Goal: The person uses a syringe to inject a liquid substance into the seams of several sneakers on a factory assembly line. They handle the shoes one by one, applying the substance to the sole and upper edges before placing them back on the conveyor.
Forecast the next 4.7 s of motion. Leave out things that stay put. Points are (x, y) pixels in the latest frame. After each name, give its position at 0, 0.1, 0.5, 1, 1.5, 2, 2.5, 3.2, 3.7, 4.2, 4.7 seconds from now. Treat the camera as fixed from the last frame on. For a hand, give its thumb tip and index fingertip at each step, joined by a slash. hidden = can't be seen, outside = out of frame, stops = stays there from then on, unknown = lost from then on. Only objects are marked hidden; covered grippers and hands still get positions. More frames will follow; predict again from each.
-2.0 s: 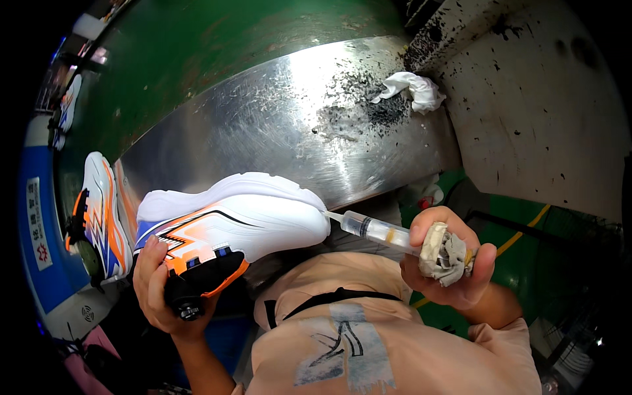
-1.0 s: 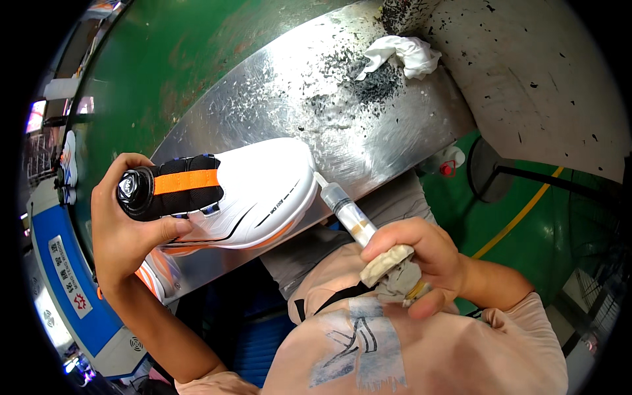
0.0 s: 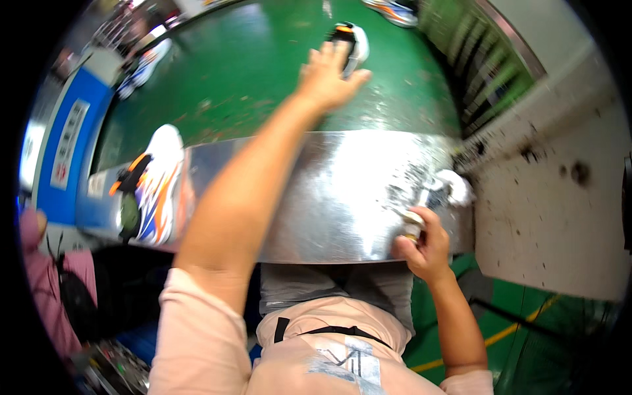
syringe with taped grip: (417, 215) (421, 208) (426, 203) (426, 196) (421, 200) (422, 203) (423, 204) (407, 199) (399, 222) (403, 216) (403, 216)
white, orange and blue sneaker: (348, 47) (363, 61) stops
white, orange and blue sneaker: hidden hidden (95, 169) (95, 169) (95, 169) (95, 169) (146, 119) (271, 106) (306, 153) (300, 208) (301, 204)
left hand: (359, 80)/(341, 45) (356, 98)/(334, 65) (266, 152)/(249, 131) (274, 138)/(259, 124) (313, 100)/(310, 89) (241, 72)/(243, 65) (135, 131)/(132, 137) (228, 111)/(208, 115) (216, 180)/(263, 100) (268, 241)/(286, 208) (263, 233)/(291, 192)
right hand: (395, 239)/(410, 210) (400, 236)/(415, 207) (414, 220)/(428, 190) (409, 213)/(424, 188) (397, 219)/(417, 193) (399, 226)/(419, 199) (395, 230)/(417, 203) (378, 224)/(398, 196) (375, 250)/(389, 219) (380, 249)/(397, 214) (380, 248)/(396, 210)

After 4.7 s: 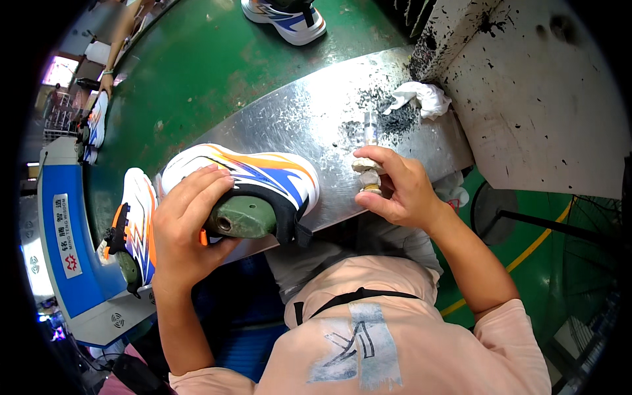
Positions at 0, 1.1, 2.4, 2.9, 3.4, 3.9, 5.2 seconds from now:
syringe with taped grip: (369, 155) (369, 155) (370, 155) (369, 155) (375, 157) (376, 164) (158, 196)
white, orange and blue sneaker: (243, 190) (242, 192) (245, 187) (243, 193) (242, 229) (238, 226) (255, 221)
left hand: (230, 231)/(229, 182) (235, 224)/(231, 178) (234, 226)/(231, 173) (231, 234)/(228, 191) (242, 265)/(238, 238) (241, 259)/(237, 232) (274, 298)/(274, 284)
right hand: (357, 200)/(359, 152) (359, 200)/(361, 155) (357, 199)/(361, 151) (358, 198)/(361, 151) (364, 196)/(367, 154) (364, 205)/(370, 163) (128, 146)/(146, 195)

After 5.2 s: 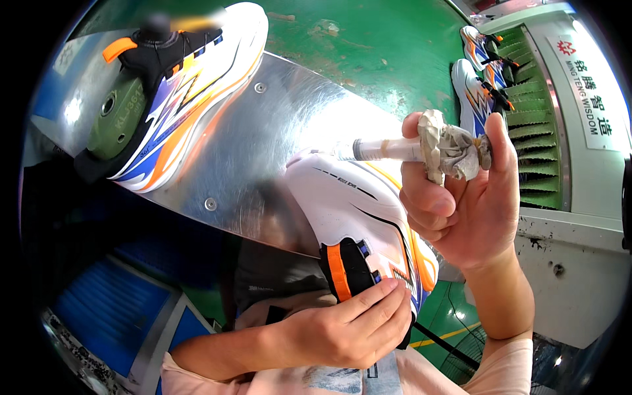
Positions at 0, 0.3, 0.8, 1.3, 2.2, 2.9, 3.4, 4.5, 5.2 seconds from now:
syringe with taped grip: (415, 149) (417, 151) (467, 260) (462, 303) (455, 303) (455, 300) (465, 297) (457, 238) (473, 262)
white, orange and blue sneaker: (367, 232) (365, 228) (355, 231) (361, 243) (379, 249) (392, 229) (410, 246) (399, 241) (359, 256)
left hand: (389, 324)/(396, 311) (387, 324)/(394, 311) (384, 317)/(395, 309) (385, 310)/(393, 293) (398, 300)/(424, 269) (406, 260)/(445, 221) (441, 260)/(449, 243) (431, 283)/(455, 260) (371, 297)/(384, 304)
right hand: (489, 105)/(394, 116) (510, 97)/(400, 127) (535, 278)/(450, 247) (513, 316)/(450, 294) (491, 316)/(443, 297) (478, 321)/(435, 290) (477, 325)/(451, 291) (475, 237)/(466, 232) (526, 251)/(458, 253)

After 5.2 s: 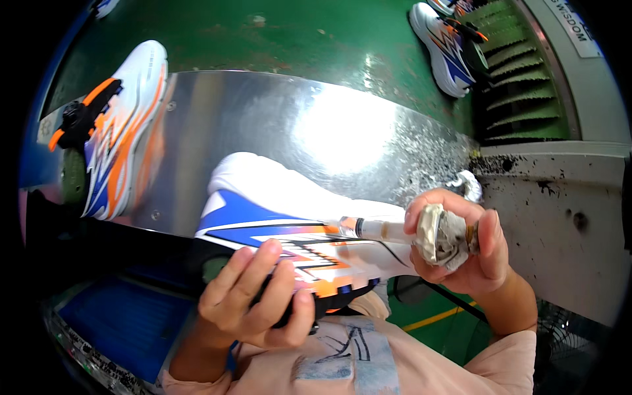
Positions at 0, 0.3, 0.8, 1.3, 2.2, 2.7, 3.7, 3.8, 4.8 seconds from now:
syringe with taped grip: (407, 233) (454, 268) (467, 280) (471, 283) (459, 263) (464, 264) (434, 199) (427, 199) (431, 205)
white, orange and blue sneaker: (301, 237) (310, 241) (328, 237) (355, 224) (386, 187) (387, 173) (398, 23) stops
left hand: (299, 283)/(301, 292) (283, 285)/(282, 296) (289, 277)/(272, 268) (305, 257)/(314, 232) (325, 181)/(349, 111) (343, 154)/(350, 90) (260, 79)/(252, 61) (259, 81)/(250, 62) (282, 81)/(263, 59)
right hand: (499, 206)/(395, 220) (537, 276)/(442, 260) (520, 296)/(459, 272) (512, 305)/(455, 276) (476, 308)/(444, 257) (475, 316)/(454, 261) (406, 230)/(428, 197) (403, 229)/(421, 197) (411, 221)/(427, 195)

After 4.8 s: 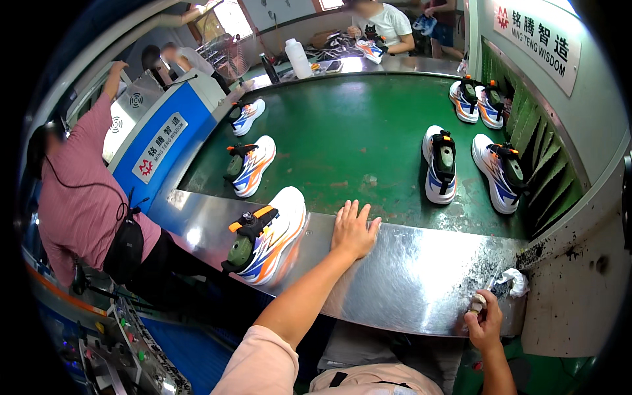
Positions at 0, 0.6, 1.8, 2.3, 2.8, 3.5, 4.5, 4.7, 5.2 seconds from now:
syringe with taped grip: (481, 299) (508, 301) (475, 303) (475, 302) (478, 301) (471, 310) (481, 304) (478, 304) (476, 297)
white, orange and blue sneaker: (439, 164) (439, 164) (439, 164) (439, 164) (452, 152) (459, 164) stops
white, orange and blue sneaker: (252, 165) (252, 165) (252, 165) (252, 165) (252, 165) (252, 165) (259, 164) (257, 168) (344, 173)
left hand: (378, 221)/(365, 205) (364, 217)/(355, 204) (372, 219)/(360, 206) (391, 210)/(376, 192) (470, 182)/(454, 171) (390, 213)/(379, 200) (241, 154)/(228, 147) (241, 174)/(227, 174) (319, 165)/(309, 161)
right hand: (465, 314)/(478, 293) (524, 309)/(506, 293) (453, 321)/(472, 299) (456, 315)/(473, 296) (456, 316)/(474, 296) (457, 322)/(470, 304) (461, 323)/(480, 302) (456, 322)/(476, 304) (457, 311)/(475, 292)

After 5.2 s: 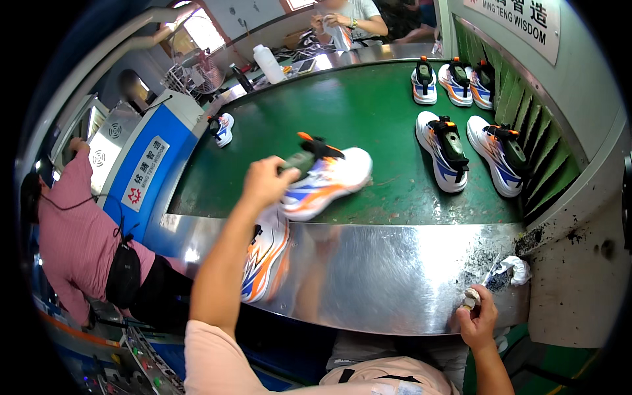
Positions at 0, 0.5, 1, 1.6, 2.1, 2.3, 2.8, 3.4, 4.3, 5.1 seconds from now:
syringe with taped grip: (476, 292) (464, 295) (483, 325) (486, 305) (464, 288) (370, 261) (330, 257) (357, 276) (447, 348) (466, 332)
white, orange and blue sneaker: (322, 180) (383, 260) (400, 281) (386, 293) (363, 311) (361, 308) (371, 306) (367, 308) (365, 308) (408, 301)
left hand: (296, 174)/(286, 170) (376, 341)/(378, 308) (372, 299)/(397, 271) (370, 319)/(381, 296) (374, 350)/(380, 343) (376, 355)/(383, 349) (382, 362)/(386, 351) (379, 361)/(384, 351) (371, 350)/(375, 341) (387, 333)/(384, 300)
right hand: (457, 309)/(474, 287) (446, 312)/(461, 288) (474, 341)/(480, 316) (472, 322)/(482, 300) (510, 293)/(461, 279) (414, 213)/(358, 249) (342, 208)/(320, 249) (359, 257)/(367, 275) (495, 353)/(443, 347) (505, 337)/(457, 332)

